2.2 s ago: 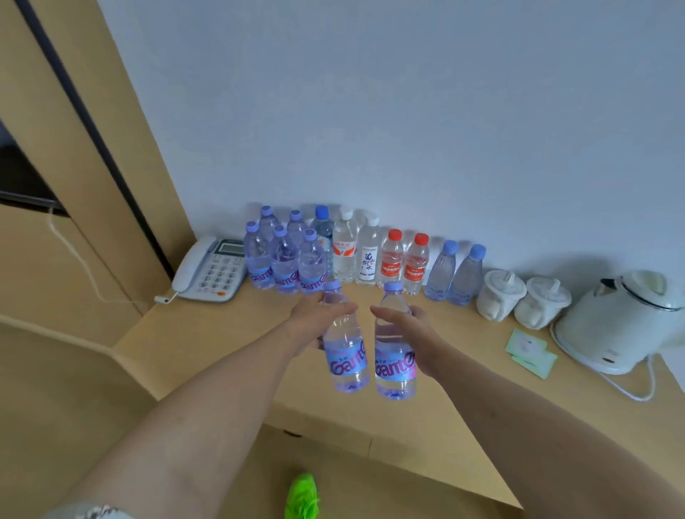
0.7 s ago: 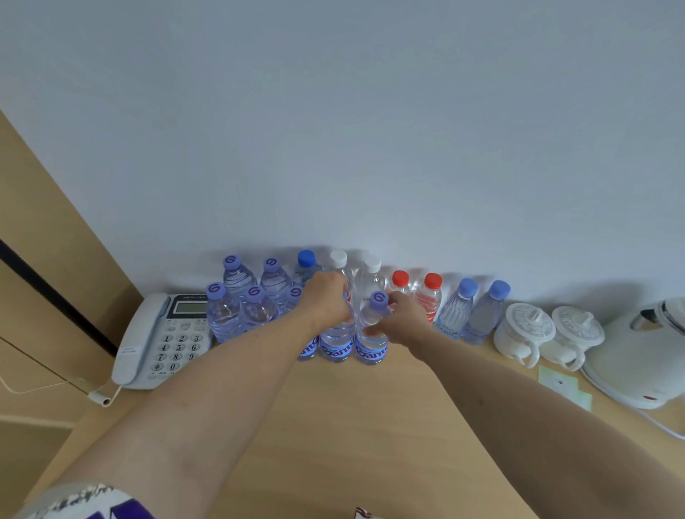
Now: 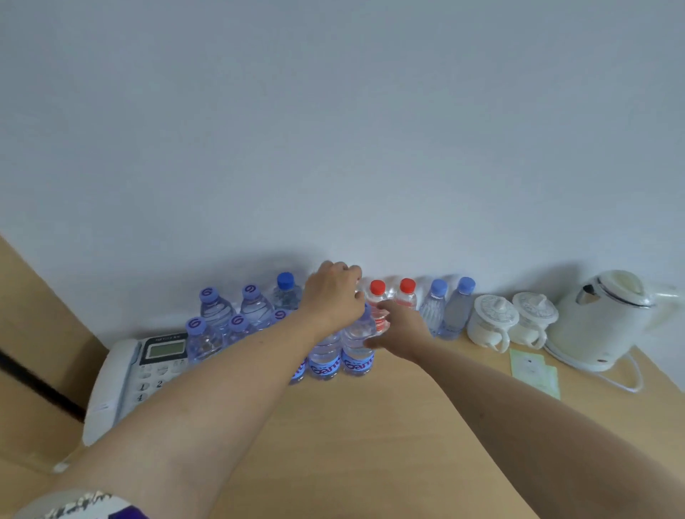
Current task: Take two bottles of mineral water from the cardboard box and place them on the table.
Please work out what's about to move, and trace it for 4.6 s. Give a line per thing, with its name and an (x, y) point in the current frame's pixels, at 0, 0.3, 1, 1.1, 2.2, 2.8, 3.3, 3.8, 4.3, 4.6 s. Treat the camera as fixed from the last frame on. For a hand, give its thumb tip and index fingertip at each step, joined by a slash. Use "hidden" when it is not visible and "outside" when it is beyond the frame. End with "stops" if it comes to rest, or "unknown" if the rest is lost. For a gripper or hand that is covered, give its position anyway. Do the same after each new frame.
left hand: (359, 289)/(354, 278) (457, 310)/(462, 295) outside outside unknown
right hand: (365, 342)/(377, 306) (457, 346)/(479, 312) outside outside unknown

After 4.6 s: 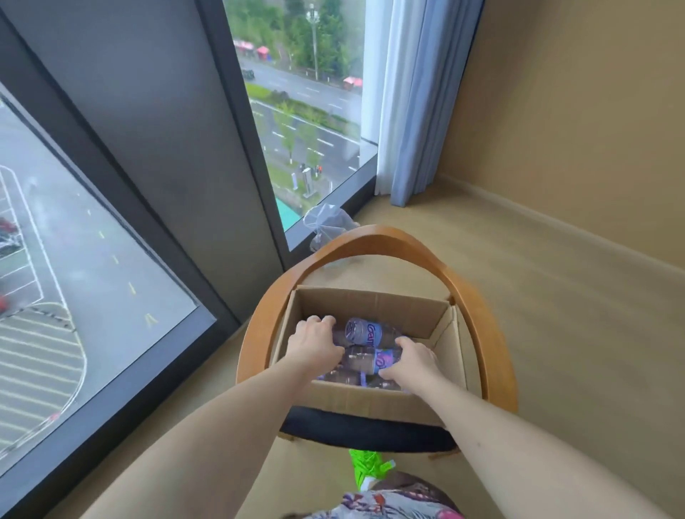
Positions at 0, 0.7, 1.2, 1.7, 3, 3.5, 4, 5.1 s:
Ganten water bottle with purple cap: (338, 376) (338, 376) (332, 378) (332, 376) (315, 355) (259, 314) outside hidden
Ganten water bottle with purple cap: (371, 333) (371, 333) (371, 333) (372, 332) (362, 334) (307, 289) outside hidden
left hand: (341, 345)/(332, 319) (337, 350)/(332, 338) (318, 385)/(319, 371) (316, 388)/(318, 376) (341, 354)/(313, 350) (277, 305)/(266, 320) outside unknown
right hand: (376, 370)/(396, 340) (361, 353)/(374, 350) (367, 313)/(369, 338) (363, 319)/(365, 328) (355, 341)/(351, 340) (299, 313)/(293, 308) outside unknown

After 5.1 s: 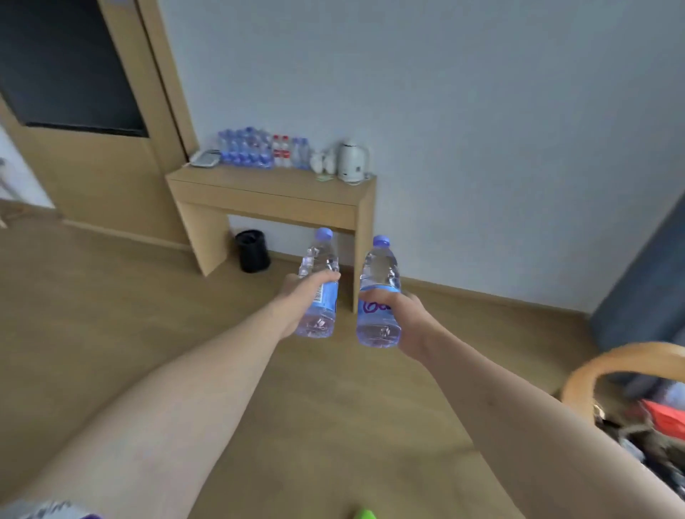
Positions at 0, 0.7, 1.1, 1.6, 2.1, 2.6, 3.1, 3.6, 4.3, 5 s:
Ganten water bottle with purple cap: (319, 285) (248, 183) (221, 147) (224, 140) (236, 124) (250, 117) (262, 124) stops
Ganten water bottle with purple cap: (379, 293) (283, 183) (249, 148) (246, 138) (255, 122) (264, 117) (274, 126) (280, 130) (275, 127) (273, 126)
left hand: (343, 276)/(327, 284) (264, 194)/(256, 205) (240, 164)/(237, 174) (241, 153)/(238, 163) (250, 135)/(245, 148) (271, 139)/(270, 145) (278, 153)/(280, 151) (286, 150)/(284, 148) (277, 145)/(278, 144) (277, 144)/(286, 141)
right hand: (359, 299)/(373, 298) (274, 203)/(285, 211) (251, 171)/(262, 178) (248, 153)/(253, 163) (259, 133)/(261, 147) (277, 138)/(284, 144) (283, 154)/(294, 152) (289, 160)/(296, 154) (286, 153)/(295, 149) (286, 152)/(294, 148)

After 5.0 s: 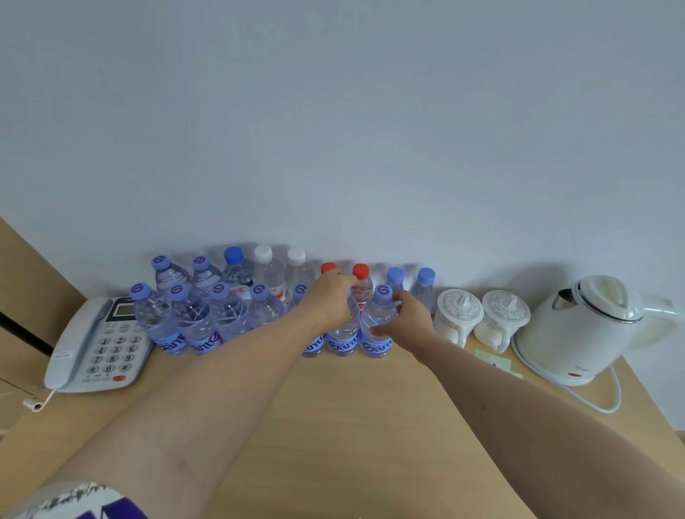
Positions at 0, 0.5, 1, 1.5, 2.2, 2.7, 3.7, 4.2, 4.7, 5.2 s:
Ganten water bottle with purple cap: (342, 325) (336, 341) (336, 341) hidden hidden hidden hidden hidden hidden hidden
left hand: (339, 307)/(359, 282) (377, 293)/(384, 268) (523, 360)/(535, 314) outside unknown
right hand: (376, 331)/(387, 302) (393, 323)/(416, 277) (542, 396)/(594, 345) outside unknown

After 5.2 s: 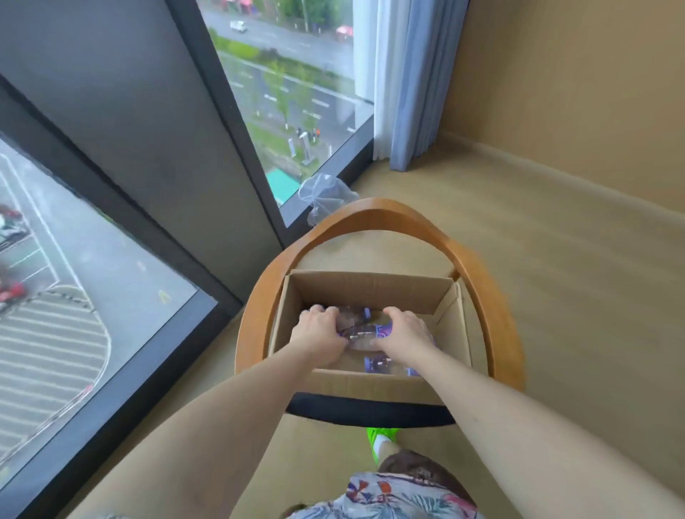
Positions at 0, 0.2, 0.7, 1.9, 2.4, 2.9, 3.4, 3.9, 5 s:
Ganten water bottle with purple cap: (345, 317) (345, 317) (345, 317) (330, 330) (314, 298) (253, 216) (60, 328) hidden hidden
Ganten water bottle with purple cap: (370, 336) (370, 336) (370, 336) (382, 337) (374, 307) (325, 220) (184, 267) outside hidden
left hand: (346, 335)/(339, 316) (351, 332)/(342, 315) (352, 340)/(345, 328) (331, 351)/(324, 336) (322, 313)/(321, 303) (279, 224)/(265, 219) (112, 296)/(91, 306) unknown
right hand: (364, 340)/(384, 312) (377, 339)/(389, 318) (377, 347)/(382, 331) (378, 351)/(377, 331) (363, 330)/(381, 306) (292, 219)/(314, 205) (140, 284)/(165, 256) unknown

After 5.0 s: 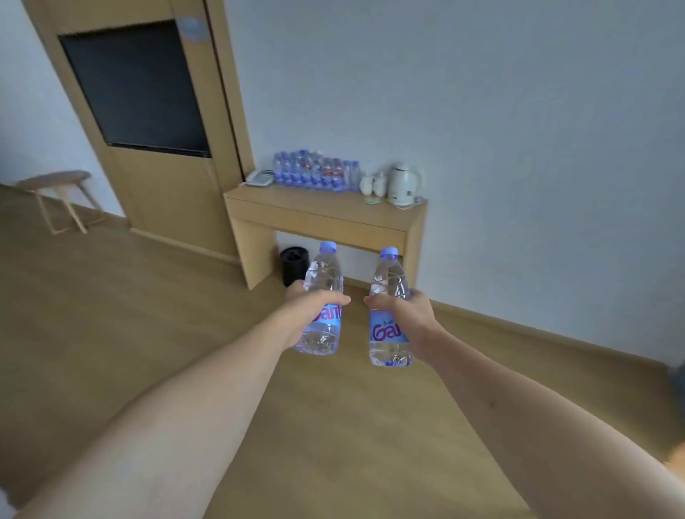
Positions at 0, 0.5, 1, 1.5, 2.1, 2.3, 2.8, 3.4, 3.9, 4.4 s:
Ganten water bottle with purple cap: (322, 301) (284, 237) (280, 196) (287, 185) (302, 174) (307, 173) (321, 177) (326, 177) (325, 176) (296, 172)
Ganten water bottle with purple cap: (390, 308) (331, 245) (314, 206) (314, 190) (321, 180) (324, 181) (337, 177) (348, 177) stops
left hand: (352, 301)/(326, 291) (305, 234)/(292, 235) (292, 181)/(291, 196) (296, 171)/(294, 187) (308, 164)/(304, 170) (313, 164)/(310, 167) (324, 174)/(327, 170) (329, 176)/(333, 173) (328, 176)/(331, 172) (298, 173)/(302, 168)
right hand: (365, 303)/(380, 298) (312, 238)/(324, 239) (298, 199)/(312, 201) (302, 175)/(312, 184) (315, 171)/(322, 174) (319, 174)/(327, 174) (333, 175)/(338, 171) (344, 174)/(353, 170) (343, 173)/(355, 170) (316, 176)/(321, 177)

